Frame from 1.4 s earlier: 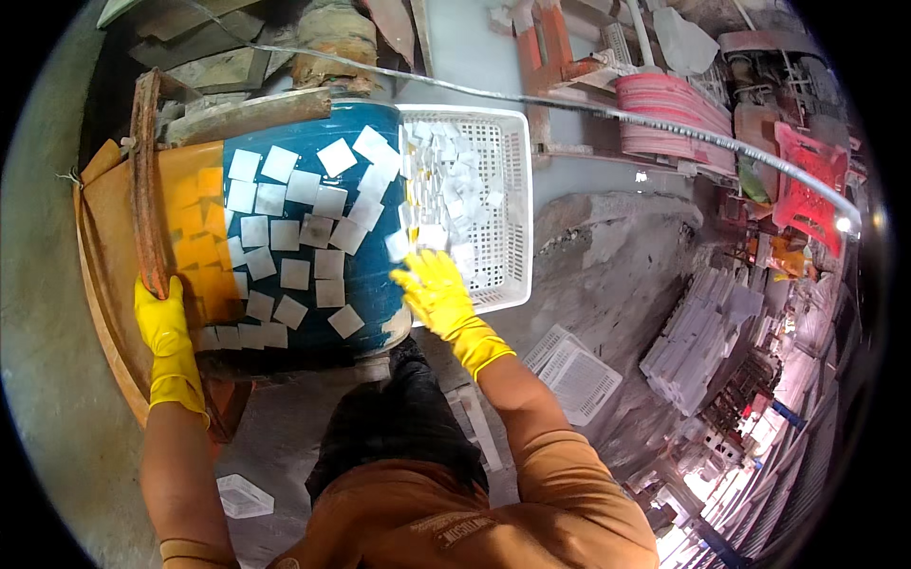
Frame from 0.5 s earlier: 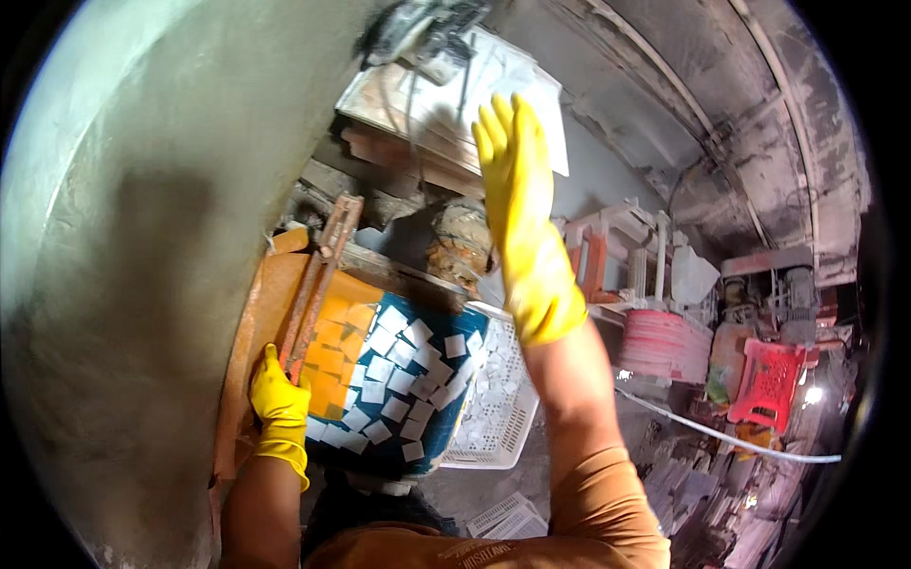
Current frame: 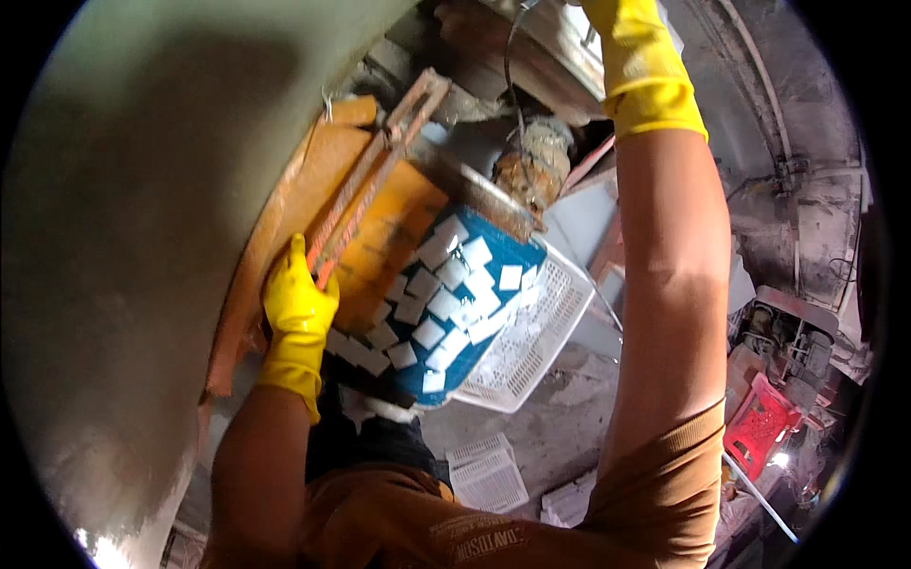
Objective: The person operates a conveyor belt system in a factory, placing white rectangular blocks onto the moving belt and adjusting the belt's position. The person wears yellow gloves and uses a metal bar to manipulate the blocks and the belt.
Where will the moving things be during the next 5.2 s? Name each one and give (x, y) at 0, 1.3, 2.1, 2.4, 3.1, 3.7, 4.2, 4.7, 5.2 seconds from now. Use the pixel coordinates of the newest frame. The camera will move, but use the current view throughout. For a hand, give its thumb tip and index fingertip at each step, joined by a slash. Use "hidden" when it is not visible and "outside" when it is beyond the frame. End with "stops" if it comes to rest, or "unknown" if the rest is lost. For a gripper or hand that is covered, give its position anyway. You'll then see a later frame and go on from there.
dusty black handheld air blower: hidden (420, 501) (403, 516) stops
left hand: (326, 272)/(299, 240) (343, 247)/(318, 219) (330, 276)/(299, 235) (329, 274)/(297, 236) stops
right hand: outside (450, 514)/(440, 513) (439, 522)/(422, 521) (438, 523)/(421, 523) (436, 524)/(421, 523) (437, 525)/(422, 523) (439, 524)/(424, 522) (437, 525)/(423, 522) (432, 527)/(419, 524)

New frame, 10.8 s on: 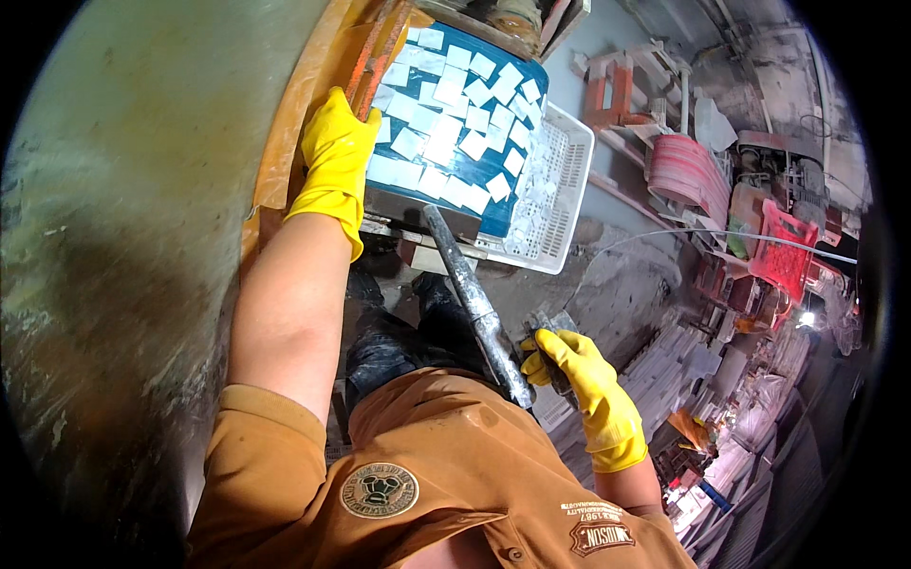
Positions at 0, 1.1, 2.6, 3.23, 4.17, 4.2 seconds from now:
dusty black handheld air blower: (501, 349) (498, 352) (510, 342) (538, 299) (569, 237) (568, 236)
left hand: (374, 111)/(341, 95) (374, 107)/(338, 92) (355, 108)/(315, 91) (345, 111)/(305, 93) (341, 105)/(298, 87) (341, 106)/(298, 87)
right hand: (542, 333)/(528, 349) (541, 341)/(528, 352) (555, 334)/(537, 347) (582, 289)/(564, 307) (613, 214)/(601, 241) (613, 214)/(601, 240)

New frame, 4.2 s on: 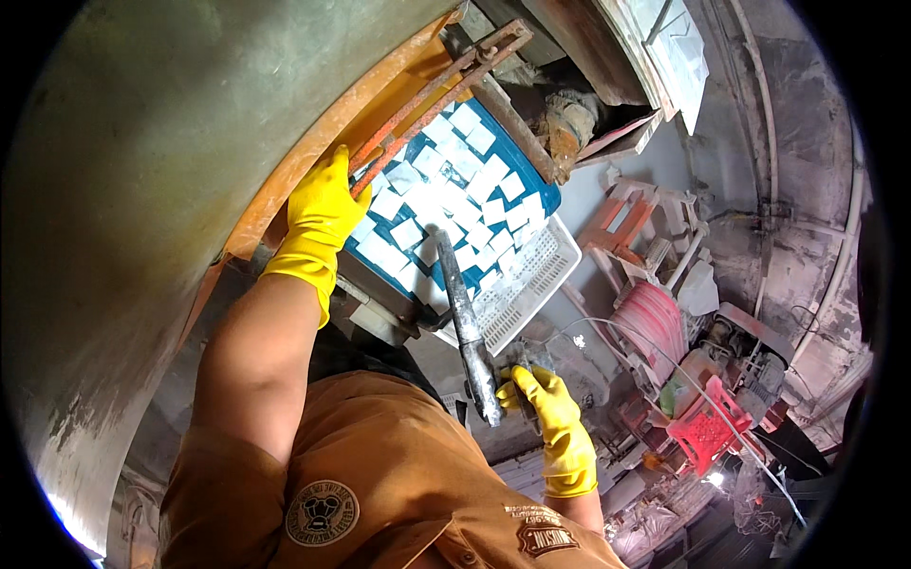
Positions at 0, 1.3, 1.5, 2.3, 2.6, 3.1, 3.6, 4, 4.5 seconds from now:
dusty black handheld air blower: (481, 364) (466, 366) (465, 365) (465, 353) (465, 353) (491, 306) (725, 54) outside hidden
left hand: (365, 183)/(339, 146) (353, 178)/(327, 135) (352, 181)/(326, 139) (350, 170)/(324, 130) (349, 170)/(323, 129) (347, 171)/(323, 130) (343, 178)/(317, 135) (342, 184)/(317, 138) (342, 176)/(318, 134)
right hand: (518, 368)/(506, 375) (506, 377)/(496, 381) (505, 374)/(497, 379) (503, 369)/(495, 372) (503, 371)/(496, 373) (510, 357)/(516, 333) (739, 111)/(722, 109) outside (505, 275)/(516, 271)

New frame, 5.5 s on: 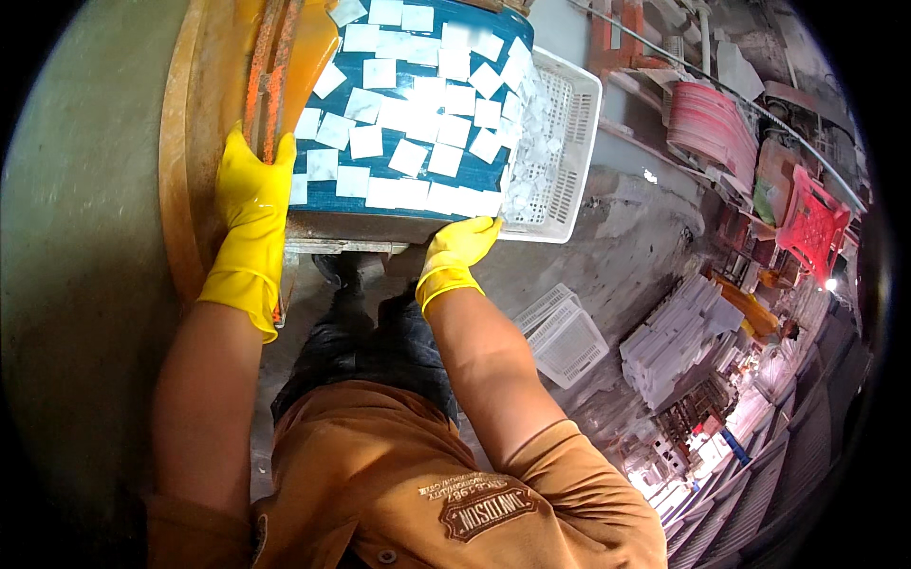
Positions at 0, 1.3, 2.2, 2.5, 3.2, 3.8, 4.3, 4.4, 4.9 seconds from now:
left hand: (288, 140)/(246, 126) (315, 167)/(260, 137) (431, 410)/(432, 409) (364, 425)/(366, 423) (216, 424)/(218, 421) (147, 400)/(152, 398) (95, 388)/(98, 386) (85, 380)/(87, 378) (76, 372)/(81, 371)
right hand: (490, 218)/(498, 217) (448, 233)/(464, 221) (431, 264)/(441, 257) (231, 348)/(224, 329) (62, 312)/(40, 290) (27, 289)/(20, 272) (17, 288)/(15, 284) (12, 298)/(8, 294) unknown

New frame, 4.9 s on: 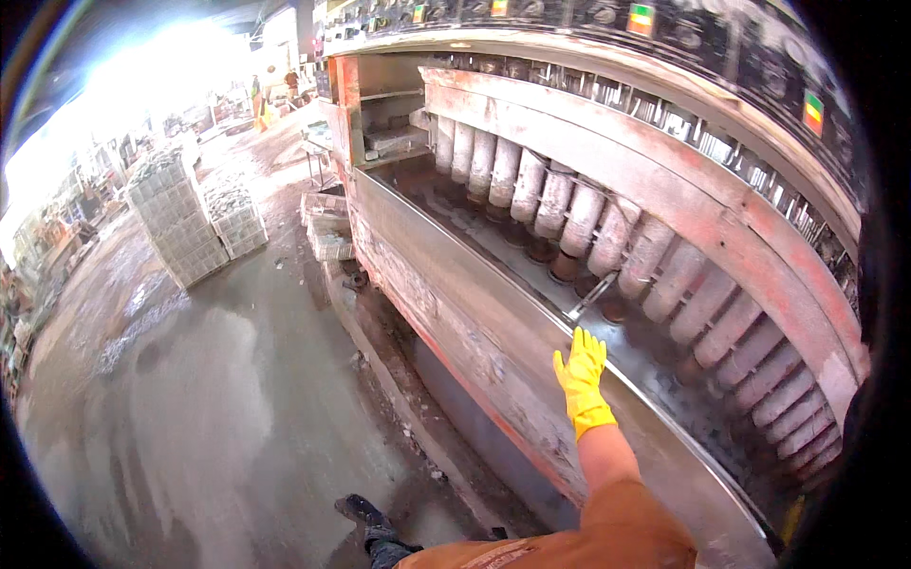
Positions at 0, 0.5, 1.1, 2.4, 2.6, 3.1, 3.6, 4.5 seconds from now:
left hand: (365, 556)/(355, 555) (239, 432)/(232, 432) (262, 359)/(259, 361) (383, 200)/(392, 195) (389, 203)/(400, 198) (413, 214)/(424, 207) (426, 225)/(435, 216) (402, 220)/(417, 215)
right hand: (556, 353)/(579, 327) (518, 317)/(543, 306) (434, 239)/(450, 247) (433, 238)/(446, 236) stops

